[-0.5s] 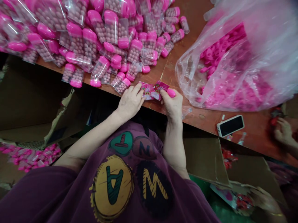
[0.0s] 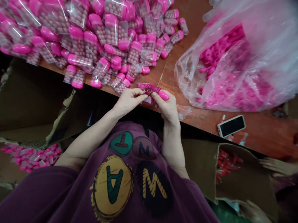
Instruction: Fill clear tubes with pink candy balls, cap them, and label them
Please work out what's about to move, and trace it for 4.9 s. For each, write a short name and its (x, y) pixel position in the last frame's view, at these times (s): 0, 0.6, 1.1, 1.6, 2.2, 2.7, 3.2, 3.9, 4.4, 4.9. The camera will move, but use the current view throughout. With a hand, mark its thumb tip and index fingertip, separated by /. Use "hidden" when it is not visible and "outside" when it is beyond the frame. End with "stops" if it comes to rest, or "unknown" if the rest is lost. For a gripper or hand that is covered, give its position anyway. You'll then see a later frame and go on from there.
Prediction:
clear candy tube with pink cap: (163, 96) (160, 96) (158, 99) (161, 97) (148, 96) (149, 96) (146, 101) (146, 100) (139, 99) (36, 83)
pink printed label sleeve: (150, 91) (148, 88) (145, 91) (143, 90) (136, 86) (138, 83) (140, 83) (144, 88) (138, 92) (25, 82)
left hand: (149, 95)/(146, 99) (150, 91)/(144, 96) (151, 91)/(142, 98) (143, 85)/(139, 92) (140, 79)/(137, 91) (146, 86)/(140, 98) (146, 88)/(142, 97) (150, 95)/(149, 100) (146, 96)/(143, 102) (49, 81)/(63, 86)
right hand: (151, 90)/(155, 99) (148, 92)/(152, 99) (148, 93)/(152, 103) (155, 97)/(159, 90) (141, 100)/(154, 89) (143, 98)/(147, 95) (147, 100)/(142, 93) (148, 101)/(151, 85) (136, 105)/(142, 92) (133, 97)/(132, 90)

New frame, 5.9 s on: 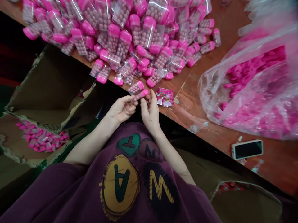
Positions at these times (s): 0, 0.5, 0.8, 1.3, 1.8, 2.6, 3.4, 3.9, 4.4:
clear candy tube with pink cap: (141, 95) (178, 104) (190, 107) (189, 104) (182, 102) (178, 98) (166, 108) (163, 109) (163, 112)
pink printed label sleeve: (165, 97) (165, 97) (167, 96) (175, 98) (167, 97) (164, 99) (158, 95) (160, 95) (156, 98)
left hand: (136, 96)/(136, 99) (154, 100)/(153, 103) (168, 105)/(166, 103) (170, 102)/(169, 99) (168, 100)/(162, 104) (171, 94)/(161, 104) (165, 87)/(156, 100) (167, 93)/(157, 103) (171, 103)/(162, 106)
right hand: (142, 98)/(148, 88) (173, 102)/(177, 99) (184, 102)/(184, 102) (175, 99)/(180, 99) (169, 99)/(173, 97) (168, 95)/(171, 91) (169, 103)/(164, 106) (168, 103)/(161, 103) (165, 107)/(162, 97)

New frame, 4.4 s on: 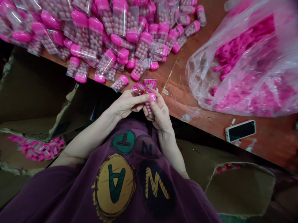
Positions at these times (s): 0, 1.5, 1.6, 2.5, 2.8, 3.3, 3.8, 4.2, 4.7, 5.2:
clear candy tube with pink cap: (150, 105) (144, 102) (144, 102) (143, 101) (137, 101) hidden hidden hidden hidden hidden
clear candy tube with pink cap: (121, 83) (121, 83) (121, 83) (121, 83) (121, 83) (119, 83) (120, 89) (167, 104) (170, 104) (174, 97)
pink printed label sleeve: (139, 90) (139, 88) (139, 89) (141, 94) (135, 97) hidden hidden hidden hidden hidden
pink printed label sleeve: (150, 85) (150, 85) (150, 85) (150, 85) (150, 85) (150, 85) (150, 85) (150, 85) (150, 88) (156, 92)
left hand: (155, 94)/(148, 99) (151, 96)/(143, 102) (150, 99)/(144, 103) (149, 99)/(143, 108) (142, 94)/(138, 104) (75, 85)/(81, 91) (118, 86)/(113, 91) (149, 102)/(148, 102) (151, 97)/(152, 95) (154, 100)/(149, 90)
right hand: (150, 99)/(148, 89) (145, 105)/(150, 94) (145, 104)/(151, 94) (144, 103)/(147, 94) (136, 106)/(141, 98) (116, 83)/(118, 79) (126, 100)/(126, 94) (163, 97)/(162, 97) (163, 98)/(162, 99) (160, 93)/(165, 92)

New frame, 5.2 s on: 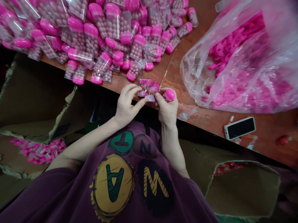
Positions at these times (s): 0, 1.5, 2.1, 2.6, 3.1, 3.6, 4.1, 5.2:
clear candy tube with pink cap: (169, 95) (149, 100) (145, 102) (145, 100) (140, 101) (139, 98) (137, 101) hidden
pink printed label sleeve: (151, 90) (138, 89) (136, 87) (137, 86) (133, 87) (133, 85) (135, 94) hidden
left hand: (149, 98)/(145, 89) (137, 81)/(134, 94) (136, 81)/(136, 95) (142, 85)/(138, 99) (144, 95)/(141, 99) (141, 90)/(140, 100) (141, 100)/(141, 106) (92, 71)/(96, 83)
right hand: (155, 92)/(160, 91) (149, 101)/(147, 93) (142, 102)/(148, 93) (141, 103)/(147, 93) (139, 111)/(145, 95) (140, 105)/(145, 94) (137, 104)/(143, 93) (104, 80)/(100, 77)

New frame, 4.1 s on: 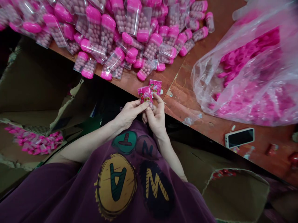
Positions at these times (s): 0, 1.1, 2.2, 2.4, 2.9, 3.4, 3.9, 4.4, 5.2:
clear candy tube with pink cap: (89, 68) (89, 68) (85, 75) (81, 73) (150, 112) (168, 105) (178, 97) (172, 97) (169, 94)
pink printed label sleeve: (156, 87) (156, 87) (156, 87) (156, 87) (156, 87) (155, 88) (162, 91) (157, 92) (153, 90)
left hand: (152, 101)/(150, 107) (103, 66)/(105, 78) (80, 64)/(74, 67) (63, 53)/(75, 65) (112, 78)/(114, 81) (153, 97)/(157, 92) (157, 100)/(160, 98) (162, 94)/(156, 98) (156, 90)/(150, 97)
right hand: (146, 106)/(152, 94) (114, 77)/(110, 73) (88, 73)/(82, 67) (87, 72)/(81, 69) (141, 109)/(140, 107) (163, 101)/(161, 97) (164, 93)/(170, 90) (157, 97)/(163, 87) (158, 93)/(161, 85)

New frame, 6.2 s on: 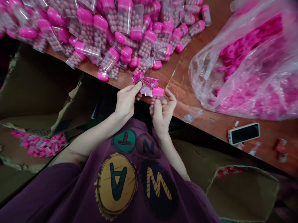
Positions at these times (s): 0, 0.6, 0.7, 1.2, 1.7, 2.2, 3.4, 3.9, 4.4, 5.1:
clear candy tube with pink cap: (157, 98) (149, 98) (149, 100) (150, 101) (146, 98) (143, 97) hidden hidden hidden hidden
clear candy tube with pink cap: (142, 67) (142, 67) (142, 67) (142, 67) (142, 67) (142, 67) (142, 67) (142, 67) (145, 66) (164, 61)
pink printed label sleeve: (142, 83) (144, 82) (143, 83) (144, 87) (144, 87) (139, 89) hidden hidden hidden hidden
pink printed label sleeve: hidden hidden hidden hidden (153, 85) (153, 85) (150, 87) (150, 84) (131, 81) (132, 79)
left hand: (145, 77)/(141, 90) (147, 79)/(144, 92) (149, 81)/(145, 93) (153, 90)/(149, 98) (152, 91)/(148, 98) (147, 88)/(145, 99) (154, 88)/(147, 96) (149, 82)/(143, 92) (131, 74)/(130, 82) (134, 73)/(131, 81)
right hand: (156, 98)/(163, 91) (152, 96)/(152, 92) (151, 97)/(155, 91) (150, 99)/(154, 92) (150, 103)/(155, 92) (146, 102)/(151, 93) (152, 97)/(150, 100) (175, 95)/(172, 89) (147, 73)/(142, 65) (163, 65)/(171, 56)

